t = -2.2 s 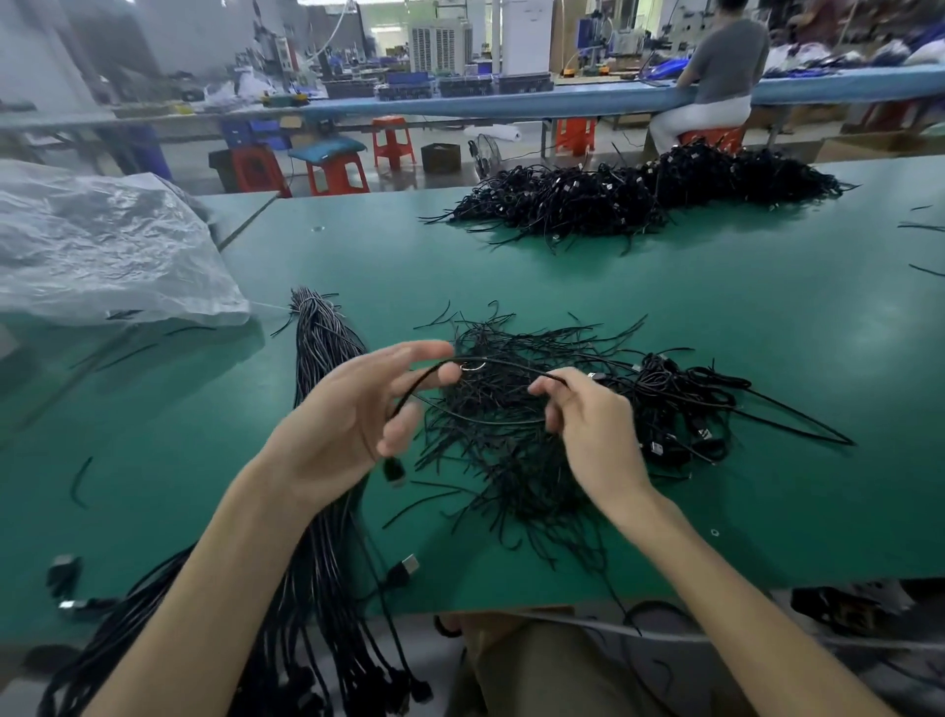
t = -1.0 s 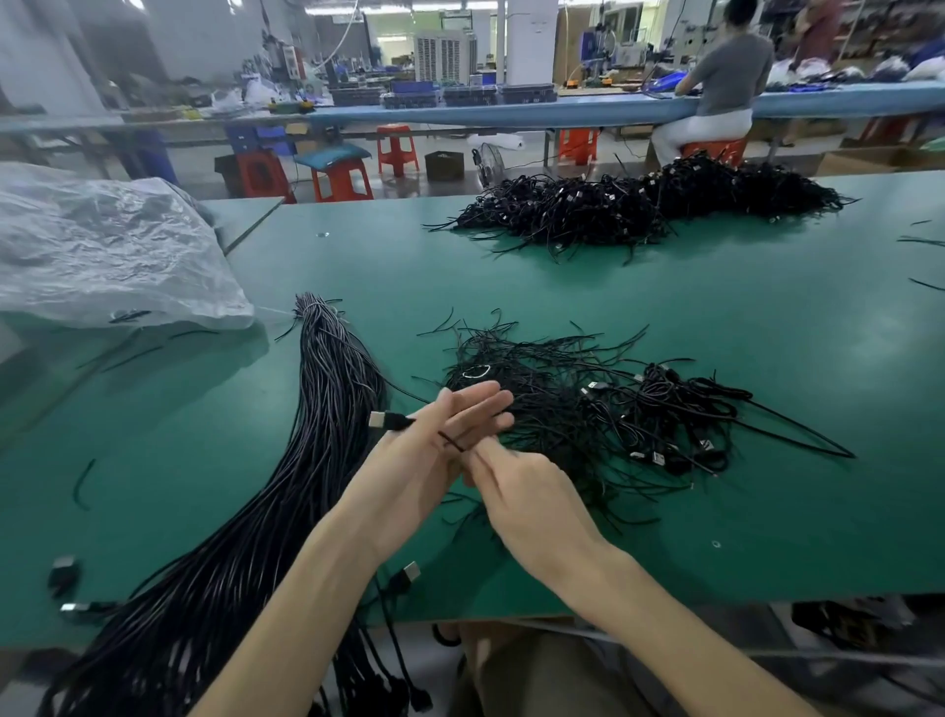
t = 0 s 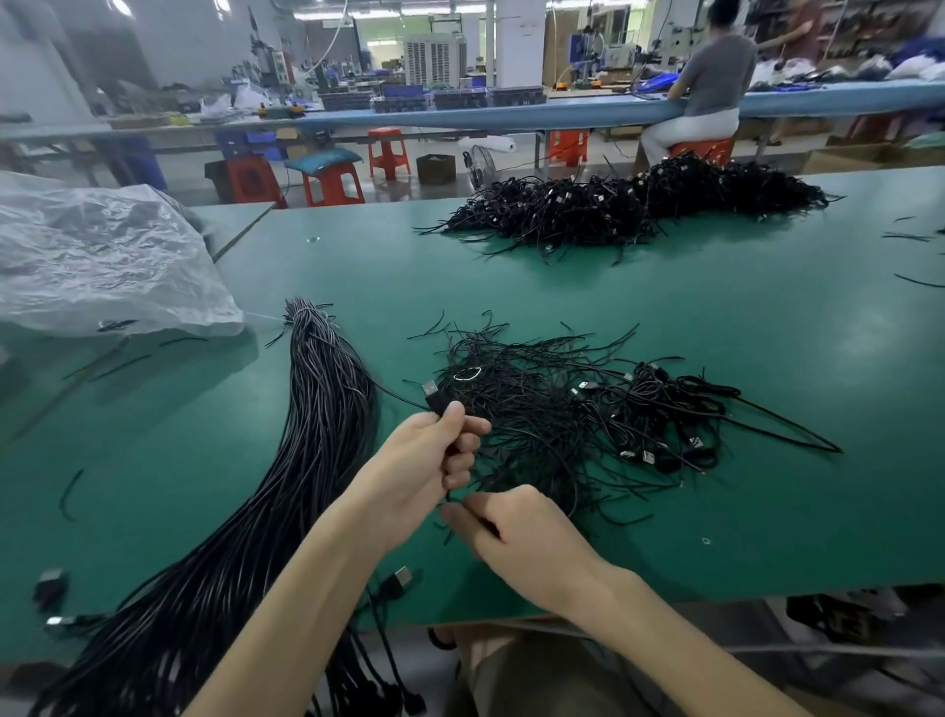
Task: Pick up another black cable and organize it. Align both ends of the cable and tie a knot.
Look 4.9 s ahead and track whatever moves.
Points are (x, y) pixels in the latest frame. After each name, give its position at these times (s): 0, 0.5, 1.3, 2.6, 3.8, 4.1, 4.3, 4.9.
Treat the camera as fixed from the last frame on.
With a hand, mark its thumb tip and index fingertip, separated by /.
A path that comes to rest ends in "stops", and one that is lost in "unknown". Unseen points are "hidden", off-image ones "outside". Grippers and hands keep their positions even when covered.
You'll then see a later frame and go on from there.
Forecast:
black USB cable: (449, 458) (508, 473) (457, 416) (493, 450) (459, 439) (464, 434) (471, 433) (453, 470)
left hand: (461, 403)/(483, 430) (525, 508)/(526, 547) (474, 414)/(457, 437) (501, 453)/(529, 477) (471, 444)/(490, 477) (481, 439)/(497, 465) (482, 442)/(485, 461) (483, 473)/(476, 480)
right hand: (443, 507)/(489, 548) (509, 397)/(516, 454) (525, 394)/(521, 387) (528, 382)/(518, 377) (464, 480)/(464, 462) (454, 472)/(451, 444) (468, 474)/(469, 459) (502, 486)/(481, 482)

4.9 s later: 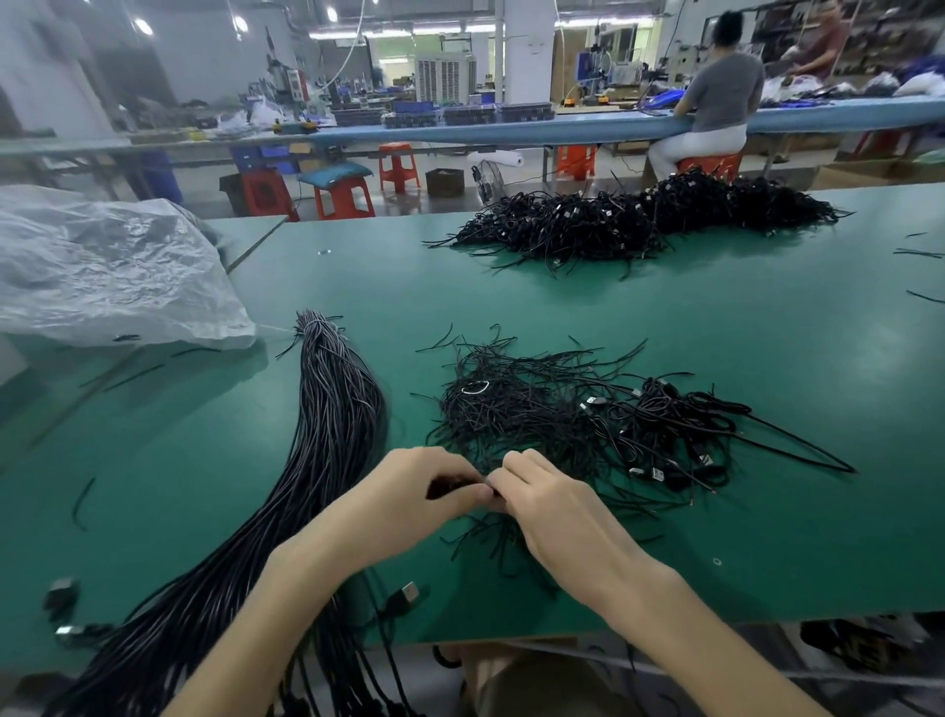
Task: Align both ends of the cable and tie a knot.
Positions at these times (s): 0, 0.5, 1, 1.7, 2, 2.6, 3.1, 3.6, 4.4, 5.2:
black USB cable: (461, 485) (492, 483) (466, 459) (448, 441) (453, 443) (482, 449) (483, 453) (483, 462) (488, 461) (500, 448)
left hand: (490, 488)/(484, 495) (478, 469)/(465, 494) (465, 441)/(460, 472) (444, 435)/(451, 471) (448, 438)/(452, 473) (468, 441)/(471, 485) (479, 438)/(474, 501) (471, 443)/(457, 491) (476, 447)/(482, 508) (489, 446)/(518, 419)
right hand: (510, 501)/(489, 497) (533, 508)/(499, 472) (527, 467)/(515, 400) (544, 422)/(545, 427) (493, 425)/(493, 431) (481, 454)/(507, 446) (471, 468)/(474, 428) (465, 475)/(469, 492) (485, 476)/(496, 508) (504, 461)/(505, 480)

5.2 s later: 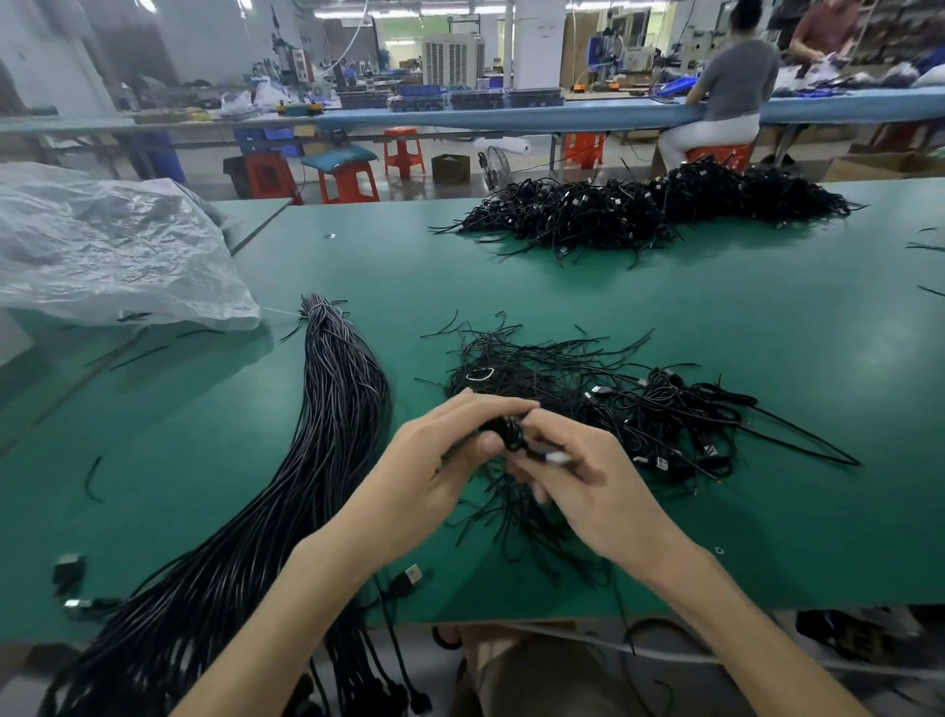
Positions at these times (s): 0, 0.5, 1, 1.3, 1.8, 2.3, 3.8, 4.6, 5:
black USB cable: (506, 433) (506, 398) (496, 434) (491, 458) (482, 444) (490, 426) (669, 413) (662, 427) (662, 427)
black USB cable: hidden hidden hidden hidden hidden hidden hidden (436, 445) (492, 436)
left hand: (496, 431)/(525, 405) (493, 393)/(498, 424) (498, 432)/(484, 462) (495, 449)/(480, 487) (467, 465)/(495, 415) (489, 416)/(482, 454) (362, 460)/(357, 451) (466, 472)/(475, 476) (437, 500)/(414, 534)
right hand: (510, 446)/(511, 465) (509, 420)/(509, 449) (500, 452)/(512, 477) (497, 476)/(508, 492) (504, 438)/(511, 458) (497, 441)/(500, 470) (660, 417)/(685, 395) (484, 489)/(445, 435) (548, 418)/(521, 420)

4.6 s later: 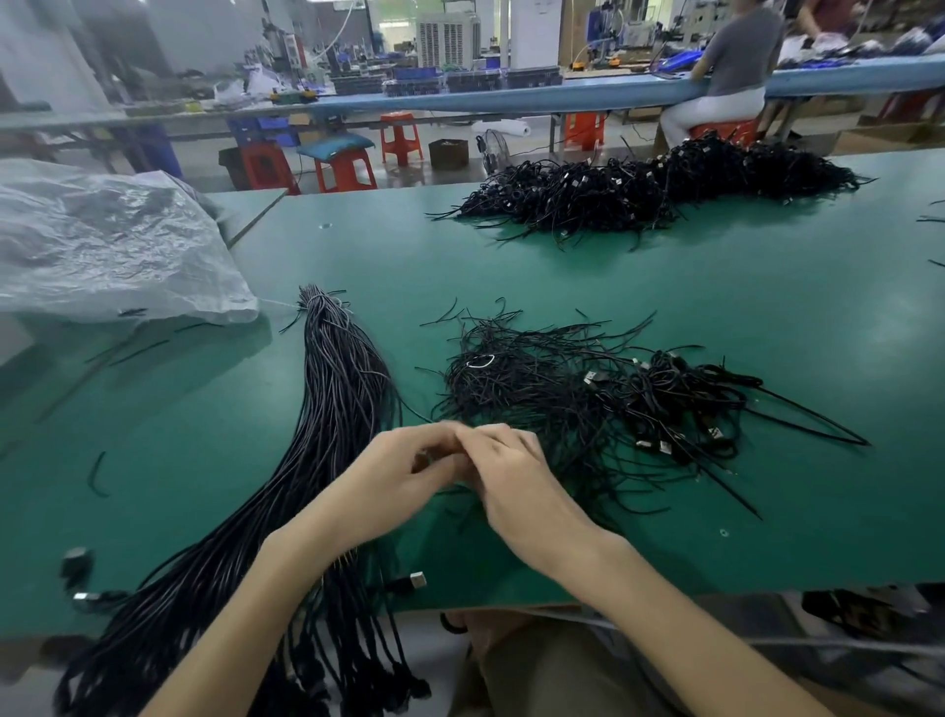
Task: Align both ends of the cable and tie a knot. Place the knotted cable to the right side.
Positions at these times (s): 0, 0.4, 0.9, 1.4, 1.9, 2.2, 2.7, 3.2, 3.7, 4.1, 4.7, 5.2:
black USB cable: (436, 433) (492, 423) (530, 420) (478, 394) (448, 442) (424, 457) (446, 437) (491, 483) (465, 431) (470, 422) (461, 428) (521, 479)
left hand: (466, 459)/(475, 464) (438, 488)/(416, 522) (436, 495)/(414, 525) (444, 444)/(442, 479) (432, 416)/(451, 420) (405, 377)/(447, 405) (445, 373)/(475, 407) (521, 519)/(511, 564) (464, 397)/(529, 410) (504, 406)/(507, 485) (434, 375)/(491, 360) (549, 470)/(549, 528)
right hand: (485, 476)/(444, 423) (548, 404)/(521, 406) (601, 381)/(574, 390) (513, 439)/(533, 365) (471, 458)/(467, 485) (449, 472)/(450, 509) (454, 470)/(469, 531) (486, 400)/(493, 454) (472, 408)/(470, 393) (521, 396)/(517, 390) (495, 408)/(485, 394) (536, 360)/(524, 357)

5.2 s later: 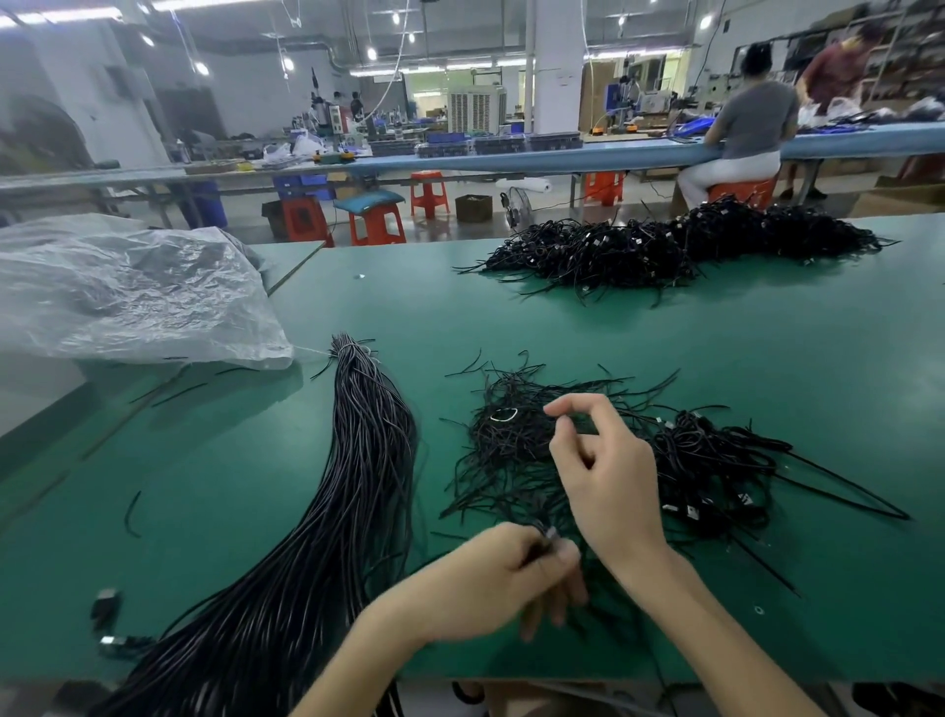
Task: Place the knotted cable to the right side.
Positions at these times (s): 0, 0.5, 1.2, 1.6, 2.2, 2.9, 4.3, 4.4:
black USB cable: (546, 541) (496, 494) (498, 508) (488, 509) (509, 509) (511, 548) (479, 475) (481, 478)
left hand: (575, 533)/(575, 594) (491, 440)/(530, 427) (512, 466)/(533, 499) (525, 512)/(550, 535) (528, 518)/(519, 540) (534, 551)/(505, 582) (472, 474)/(481, 503) (476, 477)/(483, 509)
right hand: (561, 421)/(550, 417) (513, 478)/(525, 441) (488, 537)/(491, 518) (483, 559)/(493, 534) (498, 539)/(505, 525) (544, 558)/(526, 566) (552, 502)/(561, 494) (551, 498)/(562, 492)

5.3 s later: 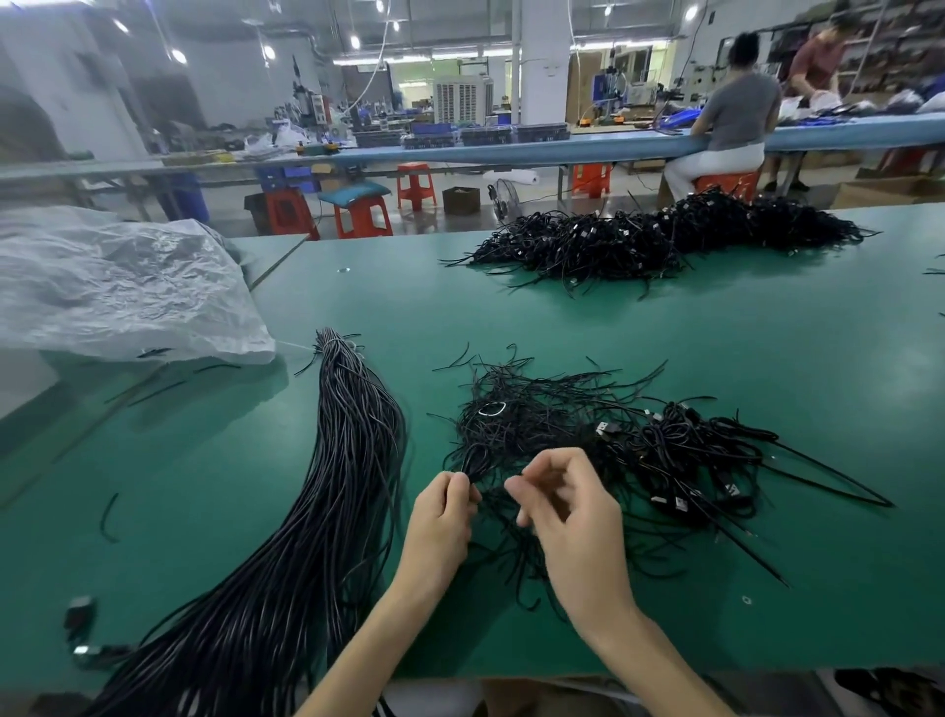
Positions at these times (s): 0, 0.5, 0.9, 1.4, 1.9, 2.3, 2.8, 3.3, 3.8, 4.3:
black USB cable: (472, 470) (494, 474) (501, 476) (499, 487) (504, 492) (501, 494) (517, 505) (522, 480) (533, 484) (533, 505)
left hand: (462, 479)/(473, 506) (482, 473)/(479, 516) (485, 477)/(479, 518) (479, 487)/(463, 523) (484, 490)/(473, 525) (481, 490)/(475, 527) (510, 478)/(509, 537) (519, 492)/(508, 516) (518, 463)/(507, 499) (509, 472)/(534, 468)
right hand: (509, 479)/(524, 479) (496, 491)/(529, 489) (491, 496)/(534, 491) (475, 517)/(471, 463) (480, 512)/(498, 507) (491, 503)/(506, 518) (527, 479)/(529, 493) (529, 486)/(537, 507) (510, 491)/(526, 516) (545, 510)/(544, 526)

